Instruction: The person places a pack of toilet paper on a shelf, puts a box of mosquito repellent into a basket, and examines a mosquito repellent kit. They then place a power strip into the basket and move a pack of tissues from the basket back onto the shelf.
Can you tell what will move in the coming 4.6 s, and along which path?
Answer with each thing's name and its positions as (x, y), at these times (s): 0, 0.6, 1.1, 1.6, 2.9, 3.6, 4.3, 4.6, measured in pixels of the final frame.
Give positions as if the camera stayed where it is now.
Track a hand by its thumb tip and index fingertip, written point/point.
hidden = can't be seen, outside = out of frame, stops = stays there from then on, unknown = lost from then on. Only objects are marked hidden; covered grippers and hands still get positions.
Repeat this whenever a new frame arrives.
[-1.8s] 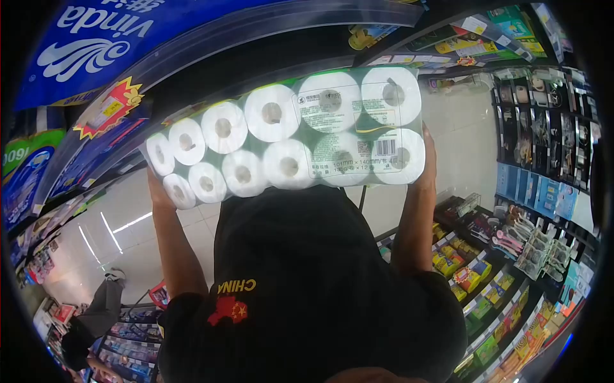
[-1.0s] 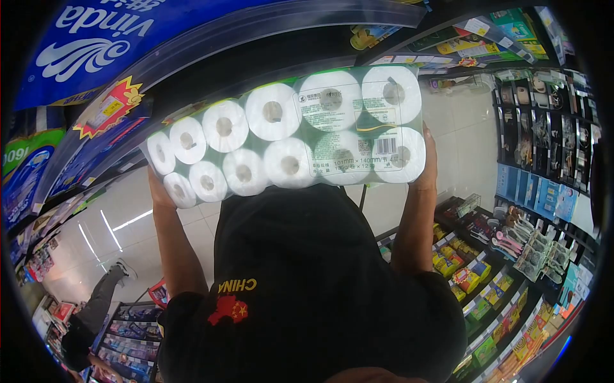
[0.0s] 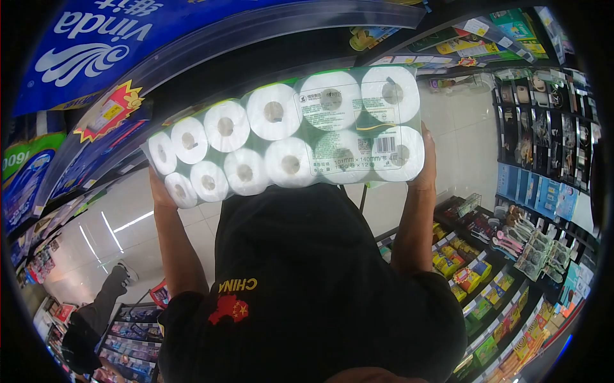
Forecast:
green 12-roll toilet paper pack: (285, 135) (283, 138) (282, 140) (281, 142) (281, 141) (279, 143) (279, 140) (268, 146)
right hand: (426, 129)/(410, 113) (426, 130)/(408, 115) (426, 133)/(406, 118) (426, 134)/(403, 125) (422, 137)/(399, 129) (420, 135)/(400, 128) (417, 134)/(400, 128) (412, 132)/(394, 128)

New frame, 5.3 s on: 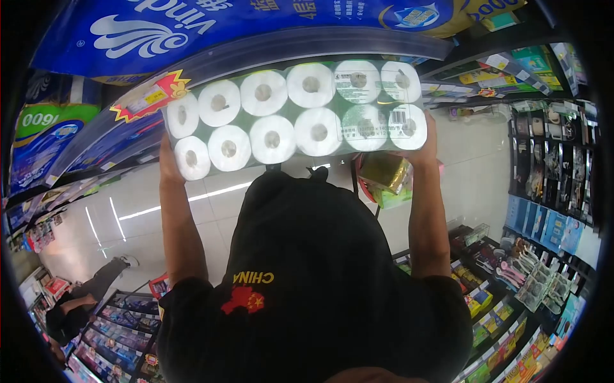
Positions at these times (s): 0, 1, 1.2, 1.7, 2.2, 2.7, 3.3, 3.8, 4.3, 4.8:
green 12-roll toilet paper pack: (293, 114) (299, 120) (299, 123) (299, 104) (301, 97) (312, 95) (326, 91) stops
red wheeled shopping basket: (384, 175) (384, 175) (384, 175) (384, 175) (384, 175) (384, 175) (431, 180) (436, 190) (437, 187) (448, 171)
left hand: (170, 128)/(185, 118) (171, 143)/(184, 135) (167, 149)/(182, 138) (155, 141)/(172, 132) (175, 133)/(182, 126) (171, 134)/(185, 127) (282, 196)/(275, 190) (298, 184)/(289, 189) (320, 193)/(311, 195) (357, 151)/(345, 153)
right hand: (423, 114)/(406, 108) (431, 109)/(413, 102) (437, 112)/(417, 104) (442, 86)/(426, 83) (433, 82)/(429, 76) (437, 93)/(437, 85) (390, 223)/(387, 227) (389, 215)/(381, 224) (387, 206)/(379, 216) (407, 192)/(401, 203)

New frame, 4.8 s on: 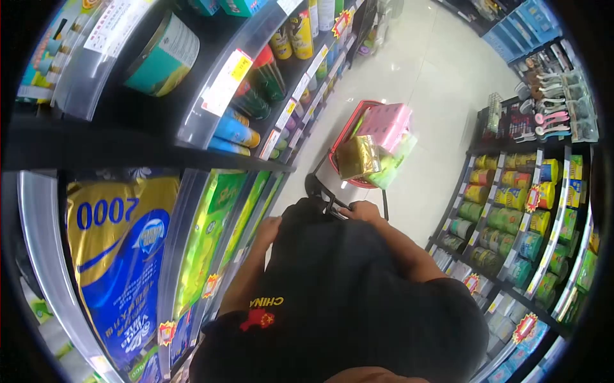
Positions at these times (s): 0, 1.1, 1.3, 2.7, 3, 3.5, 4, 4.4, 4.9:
red wheeled shopping basket: (367, 145) (396, 109) (398, 106) (388, 109) (399, 111) (413, 113) (415, 104) (406, 95) (408, 87)
left hand: (280, 217)/(279, 223) (329, 198)/(321, 203) (345, 197)/(339, 202) (375, 221)/(360, 220) (370, 208)/(358, 210) (366, 198)/(355, 200) (353, 204)/(349, 210) (332, 183)/(330, 191) (326, 207)/(323, 210)
right hand: (341, 210)/(353, 215) (379, 172)/(388, 179) (384, 168)/(392, 174) (380, 179)/(388, 181) (397, 163)/(400, 171) (417, 160)/(413, 142) (409, 162)/(409, 145) (403, 141)/(404, 128) (407, 129)/(404, 116)

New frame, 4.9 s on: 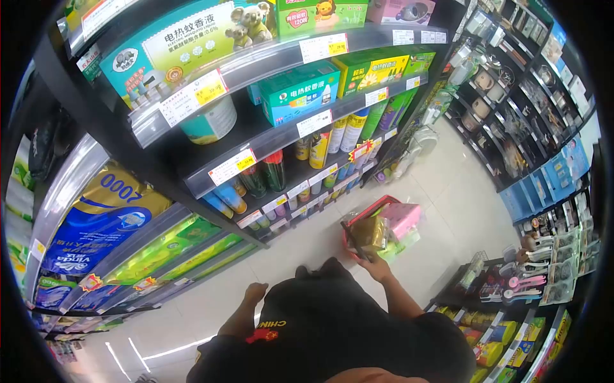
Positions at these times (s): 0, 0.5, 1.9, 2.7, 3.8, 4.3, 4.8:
left hand: (268, 288)/(265, 289) (270, 274)/(270, 276) (272, 127)/(251, 103) (276, 96)/(255, 92) (268, 95)/(252, 94) (272, 97)/(253, 95) (273, 98)/(254, 94)
right hand: (360, 262)/(366, 251) (361, 265)/(364, 251) (363, 261)/(368, 250) (360, 265)/(365, 253) (352, 269)/(361, 256) stops

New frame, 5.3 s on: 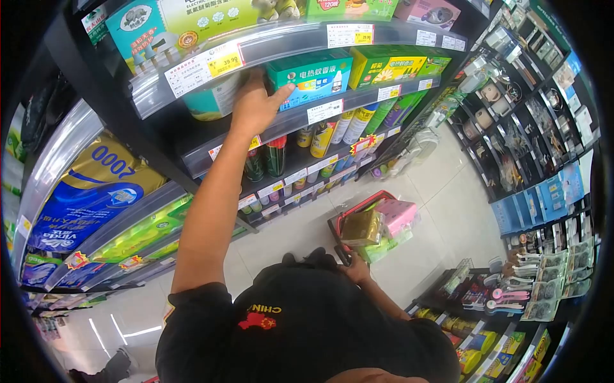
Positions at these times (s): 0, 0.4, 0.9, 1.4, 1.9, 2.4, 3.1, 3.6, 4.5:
red wheeled shopping basket: (368, 225) (369, 225) (368, 225) (375, 225) (389, 227) (395, 226) (412, 217) (424, 209) (433, 176)
left hand: (292, 87)/(266, 71) (290, 83)/(266, 72) (291, 82)/(267, 71) (297, 88)/(275, 74) (303, 91)/(276, 68) (294, 96)/(265, 84) (308, 267)/(302, 261) (341, 250)/(330, 250) (370, 194)/(361, 198)
right hand: (339, 267)/(349, 252) (340, 266)/(350, 250) (337, 267)/(348, 252) (336, 269)/(347, 254) (340, 268)/(350, 255) (346, 265)/(352, 248) (360, 254)/(368, 237) (380, 253)/(387, 233) (404, 209)/(409, 195)

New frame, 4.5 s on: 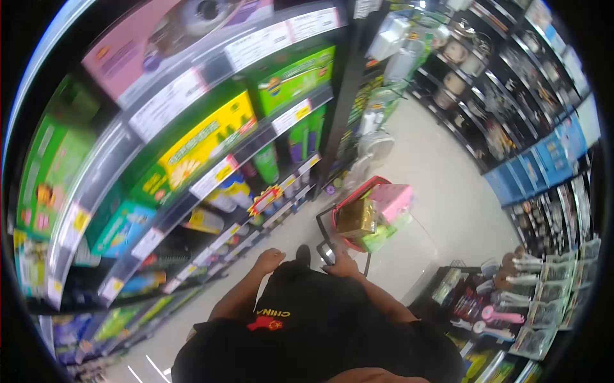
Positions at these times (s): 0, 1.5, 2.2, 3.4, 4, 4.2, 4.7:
red wheeled shopping basket: (366, 214) (446, 170) (437, 161) (458, 143) (463, 142) stops
left hand: (285, 255)/(281, 256) (341, 239)/(333, 243) (332, 225)/(329, 233) (380, 213)/(373, 219) (383, 213)/(376, 219) (380, 215)/(374, 221) (381, 223)/(376, 230)
right hand: (326, 268)/(336, 245) (390, 211)/(393, 197) (397, 215)/(399, 198) (432, 188)/(429, 175) (431, 160)/(427, 152) (434, 113)/(432, 103) (442, 38)/(447, 28)

